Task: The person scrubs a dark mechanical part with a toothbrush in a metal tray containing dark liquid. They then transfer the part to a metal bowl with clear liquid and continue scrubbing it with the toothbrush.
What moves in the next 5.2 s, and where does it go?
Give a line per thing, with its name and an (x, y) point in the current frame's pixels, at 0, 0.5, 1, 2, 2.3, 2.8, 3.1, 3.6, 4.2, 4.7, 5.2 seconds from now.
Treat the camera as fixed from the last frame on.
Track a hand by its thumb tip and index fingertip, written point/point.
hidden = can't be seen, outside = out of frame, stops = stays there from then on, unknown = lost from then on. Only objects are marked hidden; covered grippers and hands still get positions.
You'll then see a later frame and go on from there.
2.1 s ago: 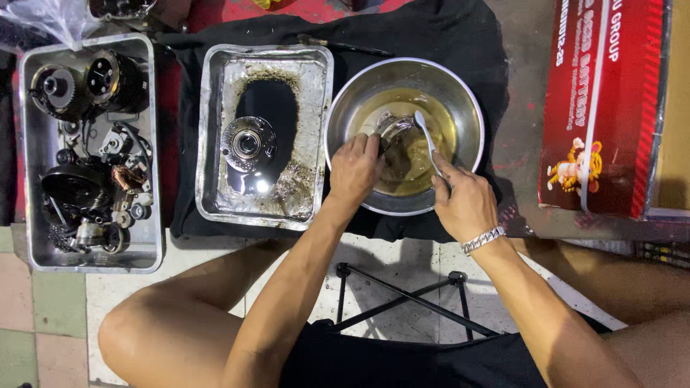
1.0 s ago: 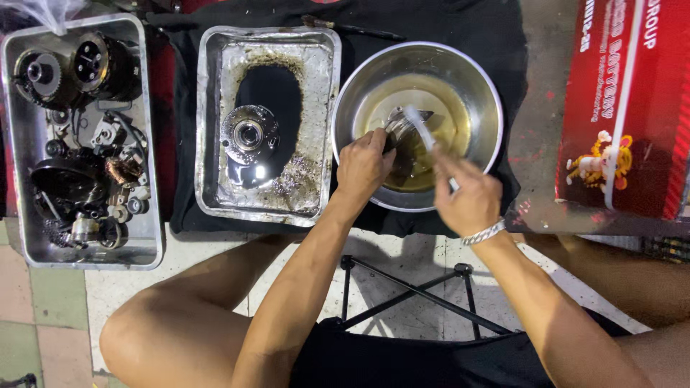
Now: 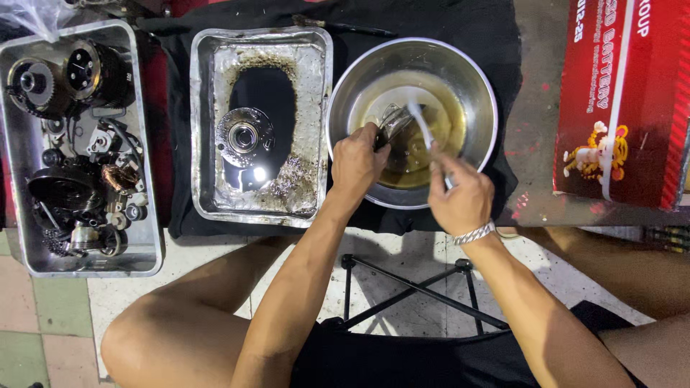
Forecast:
white toothbrush: (429, 143) (437, 143) (414, 156) (406, 156) (407, 159) (457, 150) (450, 164) (455, 159) (457, 153) (424, 169) (430, 146)
dark metal engine cover part: (395, 125) (396, 123) (399, 120) (407, 122) (409, 124) (408, 126) (406, 147) (404, 141) (408, 124) (406, 116) (406, 116)
left hand: (388, 146)/(375, 135) (389, 144)/(374, 136) (390, 145)/(374, 135) (392, 144)/(378, 137) (393, 146)/(379, 141) (385, 140)/(378, 128) (385, 137)/(386, 119) (382, 137)/(379, 122) (388, 153)/(390, 138) stops
right hand: (432, 166)/(430, 148) (440, 166)/(440, 149) (429, 181)/(422, 161) (427, 180)/(419, 156) (427, 181)/(418, 158) (461, 171)/(463, 151) (454, 182)/(453, 161) (458, 180)/(459, 160) (460, 175)/(462, 156) (433, 193)/(430, 173) (434, 174)/(431, 153)

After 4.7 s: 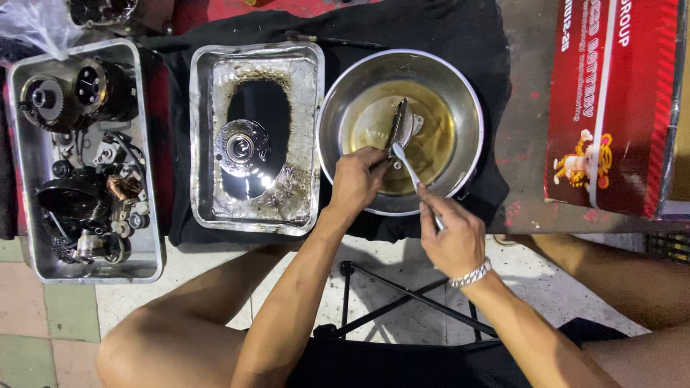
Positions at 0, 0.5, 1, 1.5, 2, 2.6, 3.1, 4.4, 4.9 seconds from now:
white toothbrush: (417, 181) (423, 159) (420, 173) (417, 196) (420, 153) (424, 173) (429, 143) (439, 152) (427, 174)
dark metal engine cover part: (401, 129) (401, 129) (398, 133) (401, 130) (398, 132) (407, 132) (406, 132) (413, 140) (414, 138)
right hand: (426, 204)/(423, 185) (427, 186)/(424, 166) (431, 192)/(425, 171) (427, 220)/(419, 199) (424, 182)/(420, 159) (427, 200)/(428, 180) (430, 176)/(430, 157) (441, 179)/(442, 162) (431, 202)/(429, 181)

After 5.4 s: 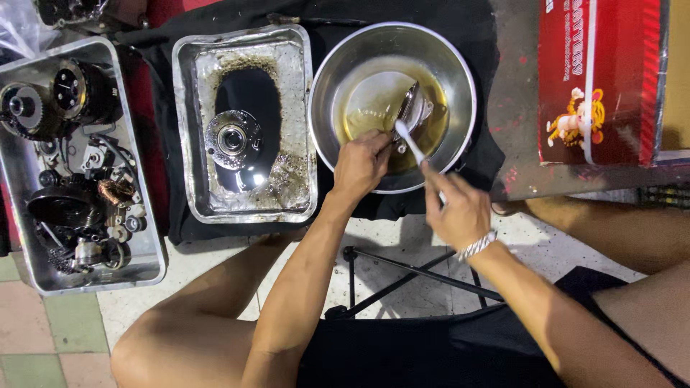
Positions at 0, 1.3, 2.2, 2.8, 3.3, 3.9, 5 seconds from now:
white toothbrush: (419, 157) (452, 150) (447, 152) (427, 159) (424, 149) (418, 123) (420, 138)
dark metal engine cover part: (411, 112) (392, 112) (386, 111) (389, 114) (373, 104) (382, 122) (376, 141)
left hand: (391, 149)/(393, 139) (368, 123)/(354, 84) (379, 121)/(367, 102) (385, 123)/(366, 116) (367, 119)/(356, 113) (377, 120)/(369, 120) (372, 137)/(363, 136)
right hand: (429, 182)/(425, 164) (458, 168)/(456, 148) (455, 172)/(453, 154) (443, 176)/(435, 160) (447, 167)/(430, 148) (442, 147)/(425, 126) (454, 158)/(428, 142)

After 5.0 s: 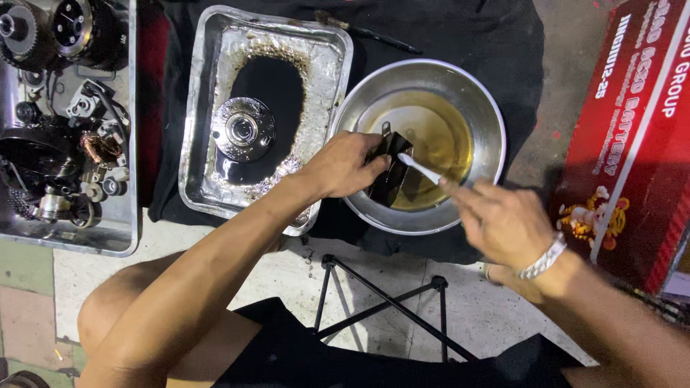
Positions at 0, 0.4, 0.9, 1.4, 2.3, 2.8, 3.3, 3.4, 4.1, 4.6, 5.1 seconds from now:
white toothbrush: (434, 177) (425, 198) (438, 194) (431, 177) (430, 182) (438, 188) (437, 183) (439, 186) (436, 199) (437, 203) (417, 226)
dark metal engine cover part: (389, 167) (393, 164) (397, 146) (398, 132) (394, 140) (389, 136) (392, 142) (391, 139) (394, 165) (381, 212) (380, 226)
left hand: (386, 163)/(377, 157) (387, 161)/(381, 157) (384, 146)/(377, 135) (385, 145)/(372, 128) (384, 146)/(376, 137) (380, 142)/(372, 127) (382, 148)/(376, 138) (381, 144)/(376, 134) (384, 165)/(384, 151) (382, 199)/(377, 197) (384, 213)/(378, 218)
right hand: (463, 207)/(441, 183) (456, 221)/(438, 200) (456, 223)/(445, 198) (447, 213)/(438, 188) (452, 213)/(440, 182) (460, 215)/(445, 187) (456, 211)/(447, 184) (456, 216)/(446, 189) (461, 225)/(445, 201) (482, 213)/(457, 205) (469, 224)/(432, 224)

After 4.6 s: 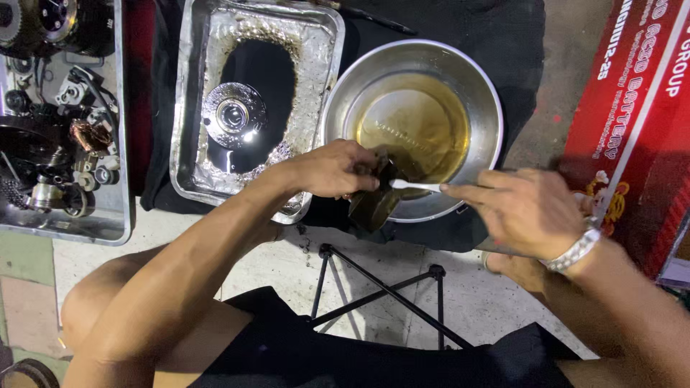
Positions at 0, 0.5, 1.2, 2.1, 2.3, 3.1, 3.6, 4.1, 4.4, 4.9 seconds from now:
white toothbrush: (432, 188) (412, 212) (445, 166) (440, 168) (453, 145) (443, 162) (456, 151) (458, 145) (456, 161) (458, 156)
dark metal engine cover part: (375, 197) (374, 211) (394, 156) (402, 143) (402, 144) (406, 144) stops
left hand: (376, 184)/(371, 183) (378, 198)/(372, 204) (388, 149)/(399, 143) (378, 162)/(395, 114) (382, 163)/(400, 116) (385, 165)/(407, 116) (386, 165)/(408, 116) (386, 167)/(406, 118) (385, 167)/(405, 117) (383, 170)/(405, 123)
right hand: (477, 198)/(452, 189) (464, 209)/(427, 210) (503, 182)/(461, 165) (488, 182)/(452, 166) (498, 172)/(463, 152) (494, 171)/(458, 155) (500, 178)/(464, 156) (504, 179)/(468, 150) (499, 186)/(461, 160) (500, 179)/(456, 154)

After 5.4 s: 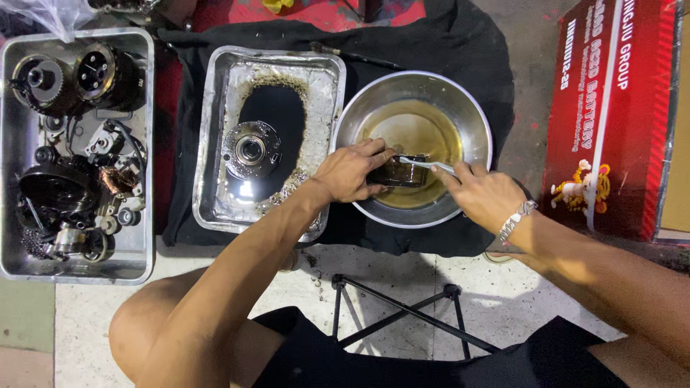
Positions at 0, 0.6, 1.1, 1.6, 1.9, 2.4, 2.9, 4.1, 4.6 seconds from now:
white toothbrush: (434, 166) (446, 167) (445, 164) (441, 170) (440, 179) (425, 186) (424, 175) (442, 161) (437, 171)
right hand: (467, 186)/(439, 161) (491, 195)/(455, 170) (493, 190)/(453, 175) (485, 191)/(451, 171) (479, 193)/(446, 176) (453, 199)/(434, 190) (461, 179)/(429, 178) (485, 185)/(448, 169) (483, 186)/(447, 168)

